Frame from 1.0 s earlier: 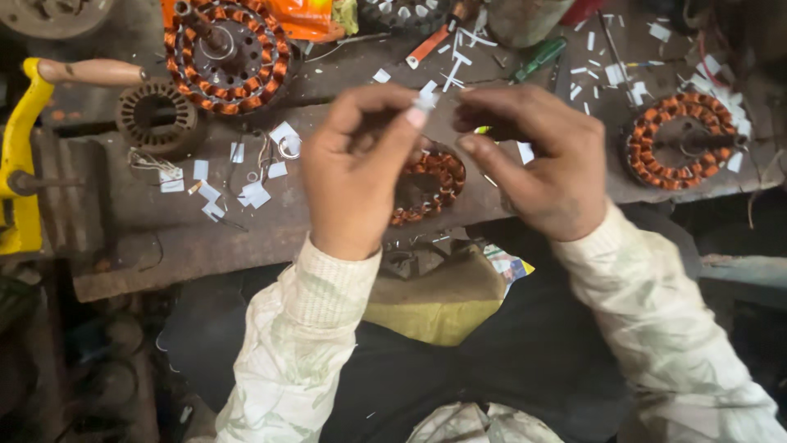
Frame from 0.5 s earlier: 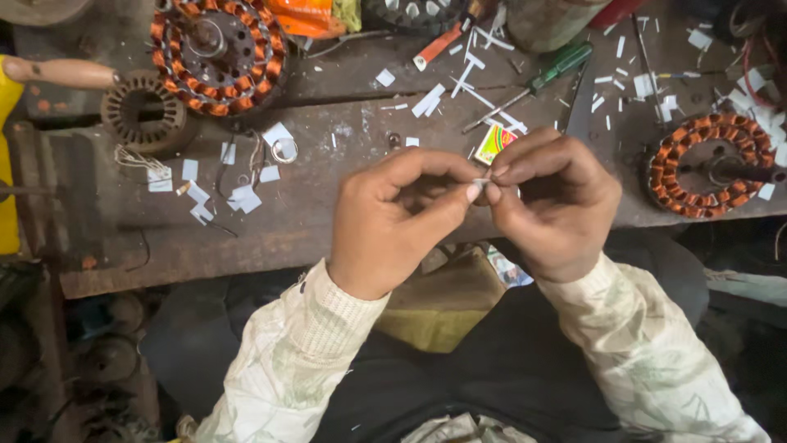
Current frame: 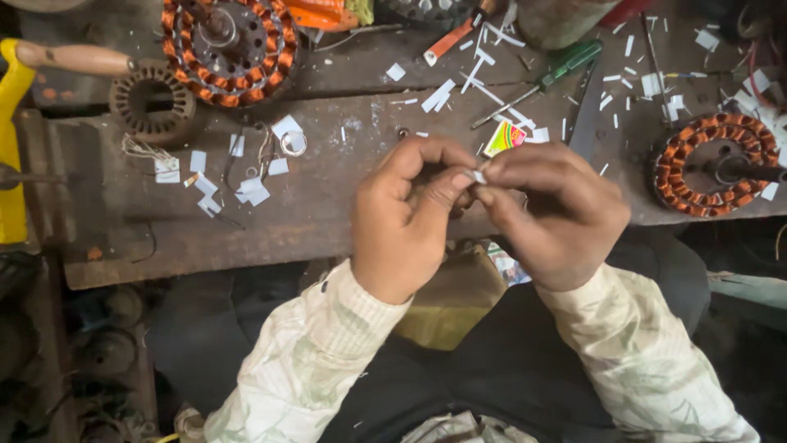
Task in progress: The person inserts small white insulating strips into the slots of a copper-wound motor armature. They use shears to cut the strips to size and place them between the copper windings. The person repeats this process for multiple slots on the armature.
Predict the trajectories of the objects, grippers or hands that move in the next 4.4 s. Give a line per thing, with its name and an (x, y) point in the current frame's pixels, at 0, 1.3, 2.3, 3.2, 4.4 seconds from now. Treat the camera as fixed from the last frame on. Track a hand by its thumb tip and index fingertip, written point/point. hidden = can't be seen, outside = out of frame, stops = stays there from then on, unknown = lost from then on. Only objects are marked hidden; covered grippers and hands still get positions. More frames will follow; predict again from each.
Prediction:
small white insulating strip: (477, 177) (484, 190) (466, 194) (454, 163) (442, 184)
small copper-wound armature with shaft: (423, 198) (423, 198) (423, 198) (423, 198) (422, 155)
left hand: (465, 173)/(469, 165) (476, 191)/(477, 171) (449, 184)/(451, 180) (433, 187)/(419, 160) (417, 191)/(422, 176)
right hand: (488, 189)/(502, 173) (490, 190)/(502, 176) (479, 197)/(480, 185) (466, 175)/(472, 167) (455, 197)/(451, 183)

